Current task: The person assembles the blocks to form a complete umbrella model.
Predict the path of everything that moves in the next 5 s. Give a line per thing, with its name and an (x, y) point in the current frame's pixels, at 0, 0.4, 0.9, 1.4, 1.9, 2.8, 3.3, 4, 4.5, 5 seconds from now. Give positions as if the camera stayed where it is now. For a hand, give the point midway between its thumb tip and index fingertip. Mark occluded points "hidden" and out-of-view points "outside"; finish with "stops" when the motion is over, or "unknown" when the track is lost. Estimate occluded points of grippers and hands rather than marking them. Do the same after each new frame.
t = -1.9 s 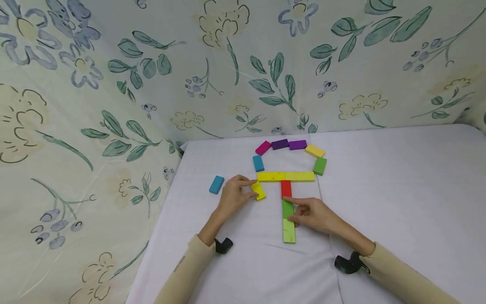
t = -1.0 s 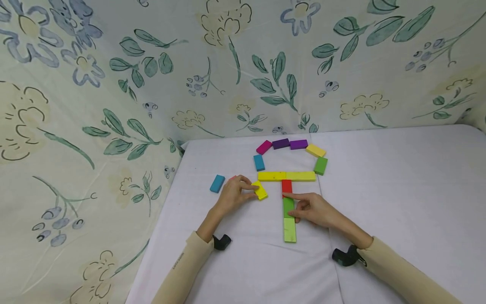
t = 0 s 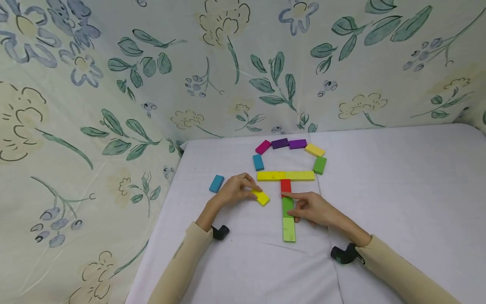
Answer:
yellow rectangular block: (261, 197) (261, 211) (266, 231) (273, 244) (277, 244) stops
left hand: (263, 195) (263, 209) (268, 229) (275, 243) (279, 244) (278, 242) (277, 242) (253, 203) (224, 179) (222, 183)

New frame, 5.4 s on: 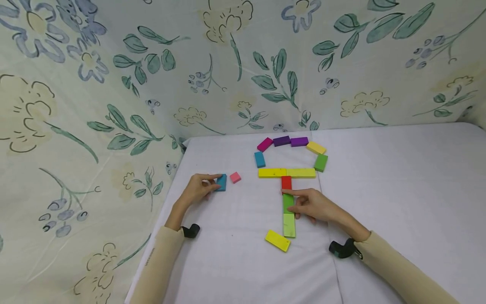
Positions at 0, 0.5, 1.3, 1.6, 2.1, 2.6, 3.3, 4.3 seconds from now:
blue rectangular block: (221, 182) (224, 187) (225, 192) (231, 200) (240, 207) (247, 214) (257, 224) (259, 228)
left hand: (224, 182) (228, 187) (229, 193) (236, 201) (246, 209) (253, 216) (263, 227) (265, 232)

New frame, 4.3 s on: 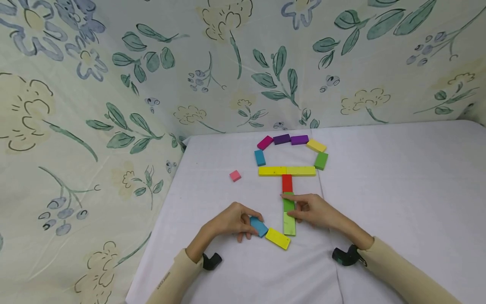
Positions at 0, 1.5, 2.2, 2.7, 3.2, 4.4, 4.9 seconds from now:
left hand: (265, 231) (265, 232) (265, 231) (266, 218) (258, 161) (267, 157) (266, 158)
right hand: (288, 209) (283, 238) (286, 230) stops

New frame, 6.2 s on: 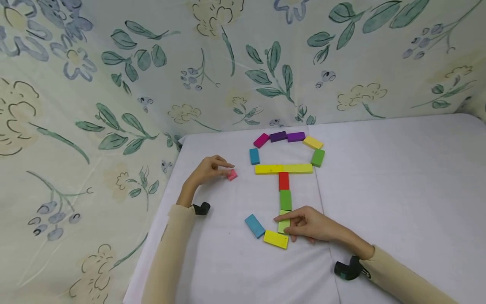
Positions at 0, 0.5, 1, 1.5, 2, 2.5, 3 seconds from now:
small pink square block: (232, 175) (231, 175) (233, 177) (237, 195) (242, 208) (242, 212) (243, 212)
left hand: (235, 169) (234, 175) (234, 179) (239, 197) (243, 208) (243, 211) (244, 212)

